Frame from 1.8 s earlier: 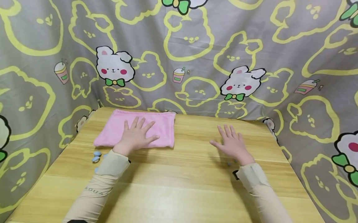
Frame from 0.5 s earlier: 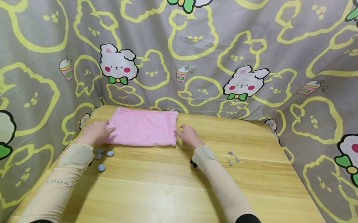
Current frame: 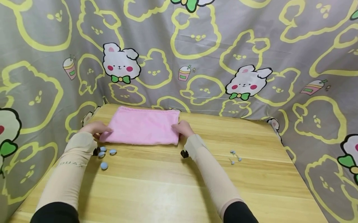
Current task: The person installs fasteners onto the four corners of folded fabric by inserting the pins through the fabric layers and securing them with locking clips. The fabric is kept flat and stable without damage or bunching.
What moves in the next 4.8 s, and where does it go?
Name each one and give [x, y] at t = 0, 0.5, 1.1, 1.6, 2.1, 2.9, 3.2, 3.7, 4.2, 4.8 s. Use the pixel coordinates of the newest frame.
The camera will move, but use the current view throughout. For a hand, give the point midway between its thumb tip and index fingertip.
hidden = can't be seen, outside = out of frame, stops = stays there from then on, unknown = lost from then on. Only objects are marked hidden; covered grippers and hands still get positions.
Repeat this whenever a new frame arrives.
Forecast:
pink folded fabric: [143, 126] [143, 126] [154, 129] [159, 132] [159, 133] [171, 141] [177, 148] [186, 151] stops
left hand: [107, 133] [106, 135] [119, 128] [122, 120] [122, 130] [141, 126] [151, 126] [166, 126] [166, 126] [161, 130]
right hand: [174, 129] [172, 128] [182, 135] [192, 134] [189, 123] [199, 148] [203, 165] [210, 176] [211, 176] [228, 155]

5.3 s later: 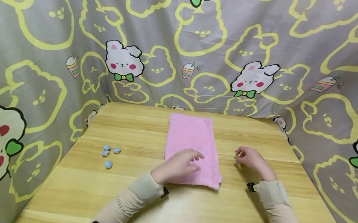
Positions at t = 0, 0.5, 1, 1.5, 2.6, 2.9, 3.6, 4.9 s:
small blue-headed pin: [237, 162] [238, 163] [236, 161] [214, 161] hidden hidden hidden hidden
left hand: [202, 165] [209, 183] [204, 162] [200, 150] [205, 154] [206, 157] [177, 143] [118, 151]
right hand: [237, 159] [239, 165] [237, 163] [216, 163] [207, 160] stops

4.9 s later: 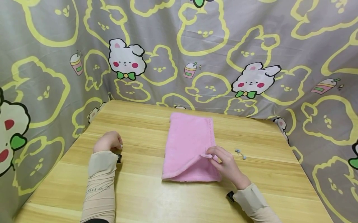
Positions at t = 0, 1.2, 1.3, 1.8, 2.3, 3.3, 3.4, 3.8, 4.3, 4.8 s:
round blue locking clip: hidden [181, 132] [188, 137] [201, 145] [201, 147] [203, 149] [203, 149] [202, 148] [192, 143] hidden
left hand: [119, 148] [182, 132] [189, 137] [202, 146] [203, 148] [204, 151] [204, 151] [202, 149] [193, 143] [171, 140]
right hand: [207, 157] [208, 157] [207, 157] [206, 159] [207, 158] [208, 158] [208, 157] [207, 156] [211, 152] [231, 143]

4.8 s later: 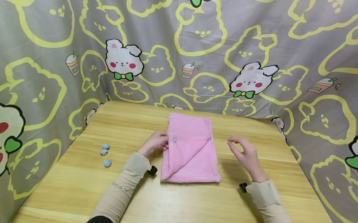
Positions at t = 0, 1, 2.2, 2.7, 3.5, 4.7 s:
small blue-headed pin: [237, 151] [237, 151] [242, 148] [241, 142] [234, 144] [235, 144]
left hand: [169, 141] [174, 126] [181, 132] [197, 153] [202, 178] [186, 145]
right hand: [230, 143] [242, 144] [243, 149] [242, 142] [236, 145] [236, 146]

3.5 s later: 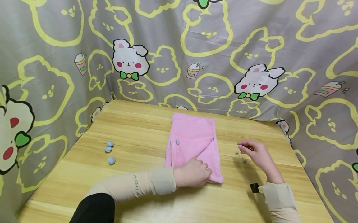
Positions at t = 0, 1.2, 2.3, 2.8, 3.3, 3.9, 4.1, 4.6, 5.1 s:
small blue-headed pin: [239, 145] [239, 145] [235, 140] [224, 137] [203, 137] [201, 140] [199, 141] [201, 143] hidden
left hand: [206, 178] [189, 145] [188, 144] [187, 144] [188, 143] [190, 142] [191, 143] [192, 146] [194, 149]
right hand: [240, 146] [240, 147] [237, 140] [226, 139] [203, 138] [200, 140] [200, 142] [202, 140] [203, 143]

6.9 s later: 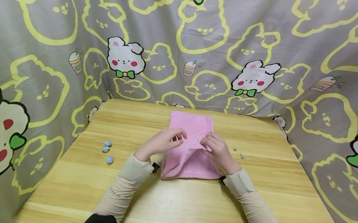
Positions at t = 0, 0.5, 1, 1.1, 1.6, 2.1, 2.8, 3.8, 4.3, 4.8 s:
round blue locking clip: [110, 160] [110, 160] [110, 160] [110, 160] [111, 160] [114, 172] [110, 173] [124, 155] [157, 137] [186, 133]
left hand: [185, 141] [161, 138] [127, 151] [122, 154] [112, 163] [122, 156] [109, 178] [125, 159] [160, 141] [188, 135]

